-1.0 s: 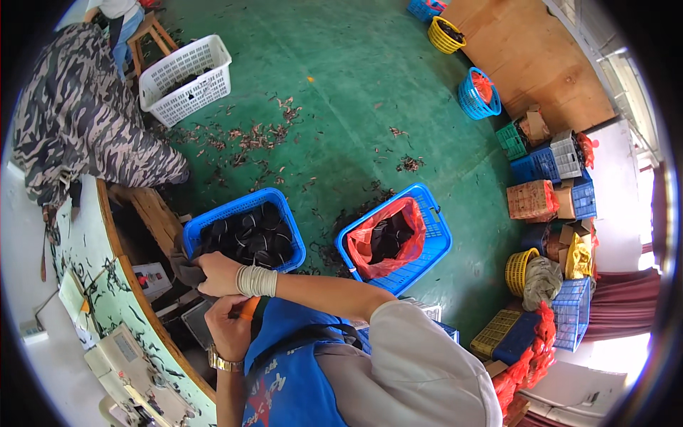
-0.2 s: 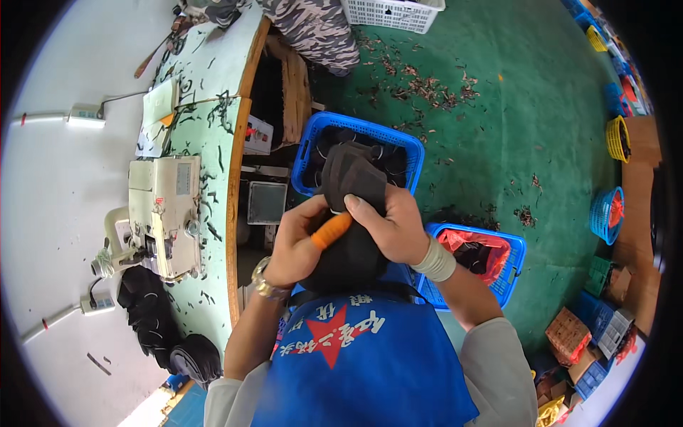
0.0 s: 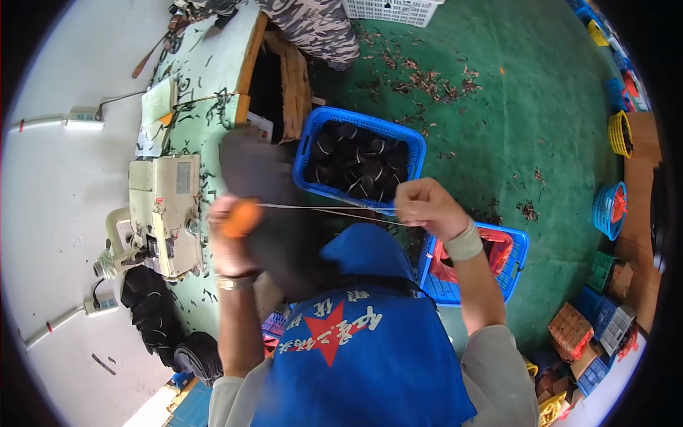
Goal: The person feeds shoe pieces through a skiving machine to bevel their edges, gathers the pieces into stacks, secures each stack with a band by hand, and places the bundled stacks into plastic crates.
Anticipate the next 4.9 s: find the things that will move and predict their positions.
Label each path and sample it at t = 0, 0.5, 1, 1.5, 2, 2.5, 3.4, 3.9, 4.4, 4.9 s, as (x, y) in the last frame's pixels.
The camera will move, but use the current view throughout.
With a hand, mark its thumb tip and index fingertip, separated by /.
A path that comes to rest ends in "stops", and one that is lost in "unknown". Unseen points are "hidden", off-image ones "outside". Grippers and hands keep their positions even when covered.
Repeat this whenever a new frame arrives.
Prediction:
stack of black shoe pieces: (269, 216) (303, 242) (315, 180) hidden hidden hidden hidden hidden hidden hidden
stack of black curved shoe pieces: (198, 357) (198, 357) (198, 357) (198, 357) (198, 357) (196, 366) (270, 308) (260, 318) (210, 334) (212, 350)
white elastic band: (331, 210) (309, 212) (312, 160) hidden hidden hidden hidden hidden hidden hidden
white elastic band: hidden hidden hidden hidden hidden hidden (263, 326) (240, 332) (203, 353) (201, 354)
left hand: (229, 212)/(234, 195) (306, 220)/(313, 213) (282, 182)/(279, 170) (286, 336)/(286, 337) (221, 377)/(226, 371) (238, 383)/(237, 380) (270, 331)/(267, 314) (238, 344)/(236, 315) (212, 353)/(202, 328) (214, 371)/(197, 349)
right hand: (399, 211)/(409, 215) (331, 202)/(368, 202) (330, 186)/(327, 178) (400, 237)/(405, 239) (221, 306)/(219, 300) (205, 377)/(190, 375) (264, 340)/(251, 302) (211, 360)/(204, 353) (195, 353)/(192, 355) (193, 359)/(194, 354)

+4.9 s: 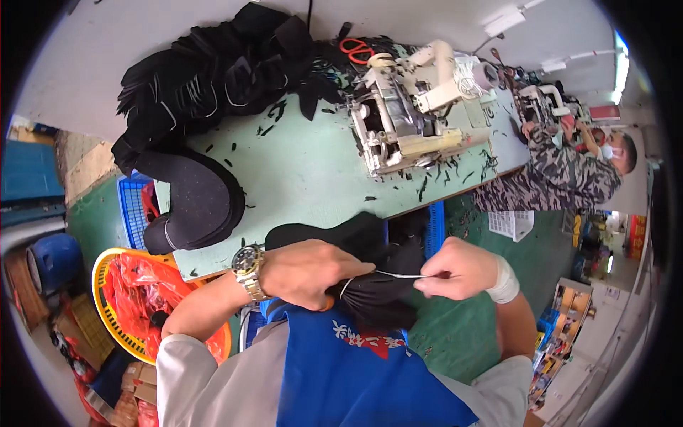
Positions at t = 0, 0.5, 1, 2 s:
stack of black curved shoe pieces: (352, 267) (360, 205) (309, 174) (290, 160)
white elastic band: (386, 274) (459, 221) (443, 209) (407, 186)
left hand: (328, 294)/(373, 258) (333, 232)/(344, 196) (279, 180)/(270, 163) (337, 178)/(335, 163)
right hand: (426, 287)/(444, 288) (459, 200)/(454, 210) (360, 274)/(357, 196) (345, 176)/(351, 159)

